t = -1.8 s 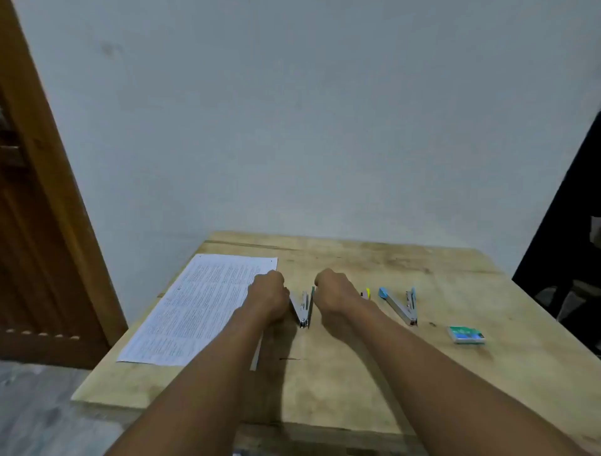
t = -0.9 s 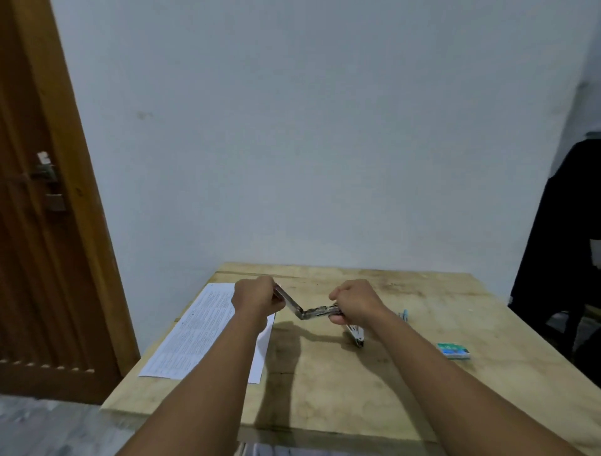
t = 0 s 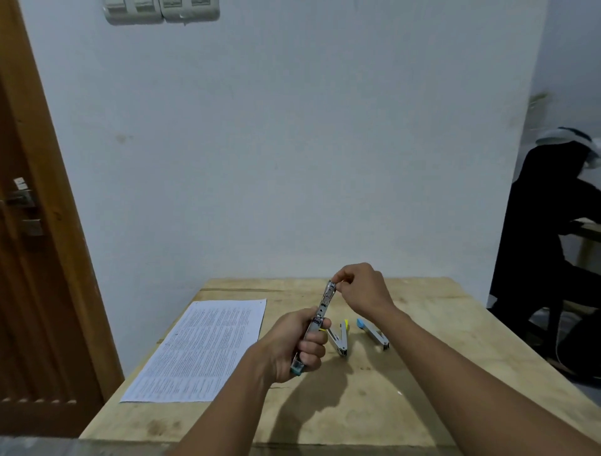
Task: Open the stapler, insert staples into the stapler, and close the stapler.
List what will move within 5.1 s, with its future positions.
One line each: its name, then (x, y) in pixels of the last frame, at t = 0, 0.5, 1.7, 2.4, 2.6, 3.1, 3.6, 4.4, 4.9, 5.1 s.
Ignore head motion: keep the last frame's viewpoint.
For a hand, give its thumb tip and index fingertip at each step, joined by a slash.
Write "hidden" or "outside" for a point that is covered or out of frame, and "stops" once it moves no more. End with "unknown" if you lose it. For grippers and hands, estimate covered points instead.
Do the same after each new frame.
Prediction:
metal stapler with green tips: (315, 325) (315, 327) (306, 335) (298, 333) (300, 336) (304, 341) (303, 343) (301, 326) (295, 369) (316, 377)
left hand: (318, 310)/(324, 325) (316, 308)/(320, 321) (304, 320)/(310, 331) (304, 321)/(302, 330) (307, 329)/(304, 333) (313, 333)/(309, 338) (312, 337)/(310, 343) (297, 324)/(291, 335) (310, 373)/(306, 384) (305, 377)/(307, 378)
right hand: (342, 284)/(331, 285) (339, 285)/(330, 291) (327, 298)/(314, 300) (315, 303)/(306, 271) (331, 296)/(317, 275) (345, 312)/(315, 296) (346, 315)/(310, 312) (342, 319)/(332, 327) (331, 357)/(328, 350) (338, 374)/(345, 372)

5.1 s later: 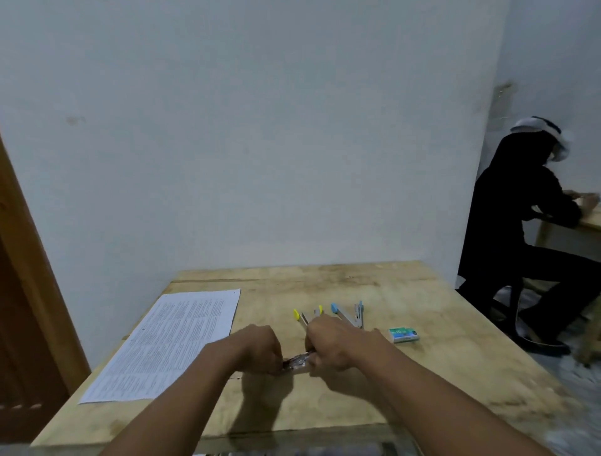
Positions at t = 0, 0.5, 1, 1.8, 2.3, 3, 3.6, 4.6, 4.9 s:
metal stapler with green tips: (289, 365) (301, 362) (315, 361) (298, 361) stops
small green and blue staple box: (404, 335) (404, 335) (404, 335) (408, 338) (406, 344) (409, 346) stops
left hand: (278, 365)/(280, 366) (288, 353)/(290, 349) (311, 359)/(303, 349) (392, 341)/(383, 325) (395, 348)/(388, 336) (390, 340)/(386, 337) (391, 339)/(380, 332) (395, 332)/(386, 331) (383, 330)/(386, 335)
right hand: (310, 360)/(318, 357) (321, 361)/(323, 355) (366, 367)/(361, 370) (418, 343)/(401, 329) (404, 342)/(403, 341) stops

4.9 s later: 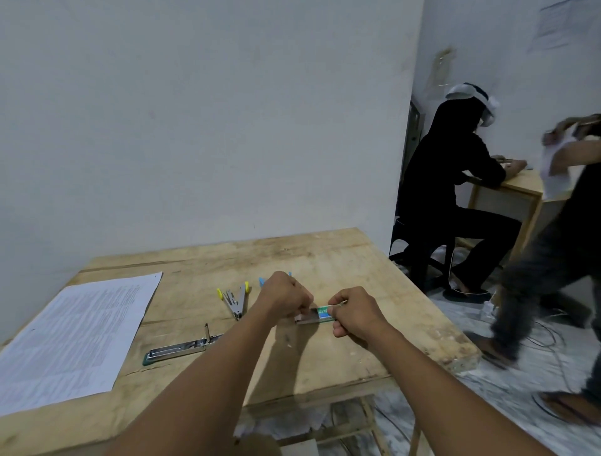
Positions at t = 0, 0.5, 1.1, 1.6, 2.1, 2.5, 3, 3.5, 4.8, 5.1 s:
strip of staples: hidden hidden hidden hidden hidden hidden hidden (210, 298) (222, 332) (219, 339)
left hand: (304, 301)/(306, 305) (295, 313)/(282, 315) (289, 315)/(306, 321) (282, 313)/(307, 311) (284, 316)/(289, 306) (272, 298)/(265, 293) (220, 296)/(223, 297) (205, 308)/(204, 303) (204, 337)/(209, 335) (205, 338)/(207, 336)
right hand: (332, 308)/(331, 308) (329, 310)/(328, 311) (318, 307)/(320, 305) (309, 322)/(312, 308) (308, 320)/(309, 306) (311, 321)/(314, 298) (267, 311)/(268, 299) (234, 305)/(235, 299) (228, 330)/(229, 329) (224, 336)/(224, 337)

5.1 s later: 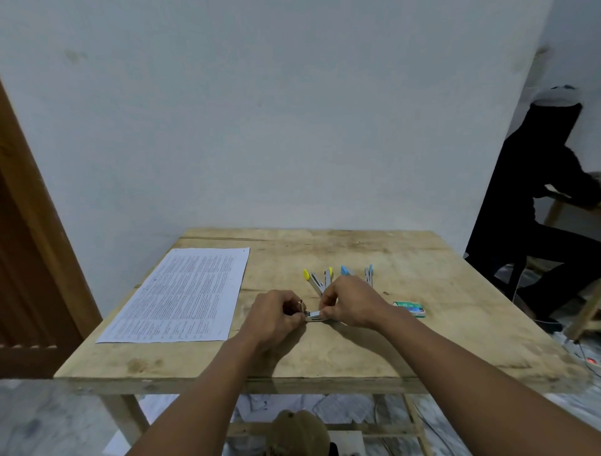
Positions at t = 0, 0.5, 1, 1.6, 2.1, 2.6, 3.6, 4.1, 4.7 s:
strip of staples: (316, 314) (314, 312) (313, 313) (314, 314) (317, 315) (330, 316) hidden hidden hidden
right hand: (321, 313)/(320, 313) (323, 308)/(320, 311) (323, 308)/(321, 313) (324, 311)/(321, 312) (339, 304)/(316, 313) (352, 304)/(328, 311) (314, 300)/(309, 304) stops

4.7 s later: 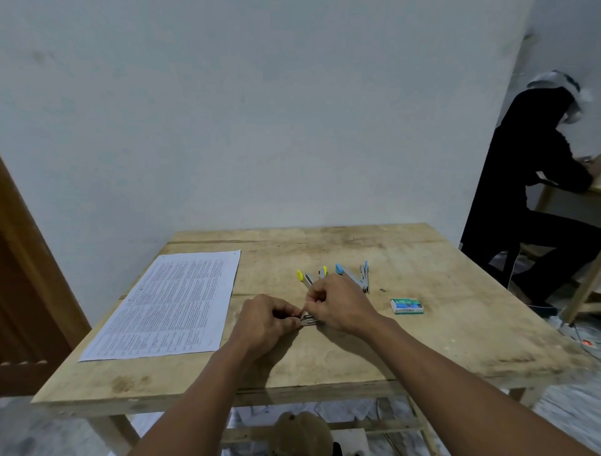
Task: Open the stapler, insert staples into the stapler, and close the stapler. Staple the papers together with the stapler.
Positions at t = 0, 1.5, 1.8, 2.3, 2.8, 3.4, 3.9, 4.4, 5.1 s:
metal stapler with green tips: (306, 320) (297, 320) (309, 315) (325, 311) (326, 313) (311, 293) (263, 281) (239, 271) (233, 275)
printed white paper: (171, 303) (171, 303) (171, 303) (171, 303) (171, 303) (171, 303) (171, 303) (171, 303) (188, 307)
left hand: (299, 318)/(303, 314) (276, 323)/(276, 295) (304, 302)/(294, 274) (314, 319)/(316, 309) (311, 317)/(316, 310) (302, 306)/(308, 299) (262, 306)/(261, 289) (187, 283)/(185, 273) (157, 298)/(138, 303)
right hand: (309, 301)/(306, 310) (331, 316)/(323, 295) (334, 319)/(328, 289) (337, 320)/(336, 280) (337, 319)/(331, 300) (318, 297)/(321, 281) (262, 269)/(272, 273) (239, 259)/(233, 263) (230, 289)/(239, 279)

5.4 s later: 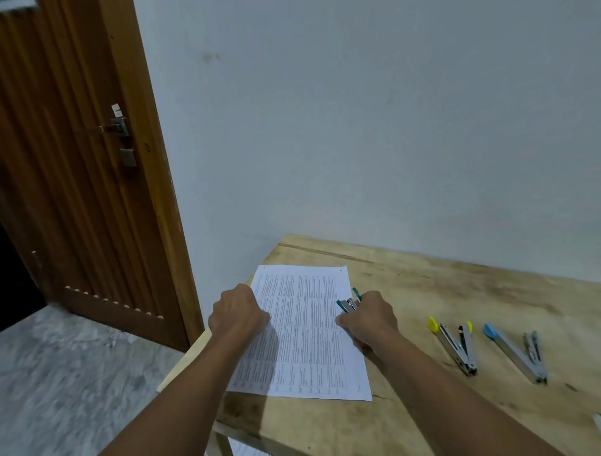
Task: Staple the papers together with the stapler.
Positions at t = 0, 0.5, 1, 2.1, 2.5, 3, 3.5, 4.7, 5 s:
metal stapler with green tips: (349, 303) (348, 303) (373, 308) (423, 298) (428, 275) (435, 278) (431, 298) (422, 291) (425, 295)
printed white paper: (300, 329) (301, 329) (296, 318) (313, 304) (327, 276) (332, 235) (313, 200) (335, 225) (331, 208)
left hand: (265, 312)/(249, 308) (277, 316)/(248, 306) (264, 300)/(271, 287) (240, 248)/(253, 247) (303, 267)/(316, 265) (334, 252)/(341, 244) (318, 223)/(322, 219) (328, 238)/(335, 234) (349, 283)/(339, 264)
right hand: (339, 317)/(355, 310) (346, 316)/(357, 312) (353, 323)/(361, 308) (376, 286)/(381, 279) (389, 251)/(409, 255) (387, 260)/(399, 260) (414, 255)/(384, 272) (374, 286)/(391, 286) (377, 286)/(393, 291)

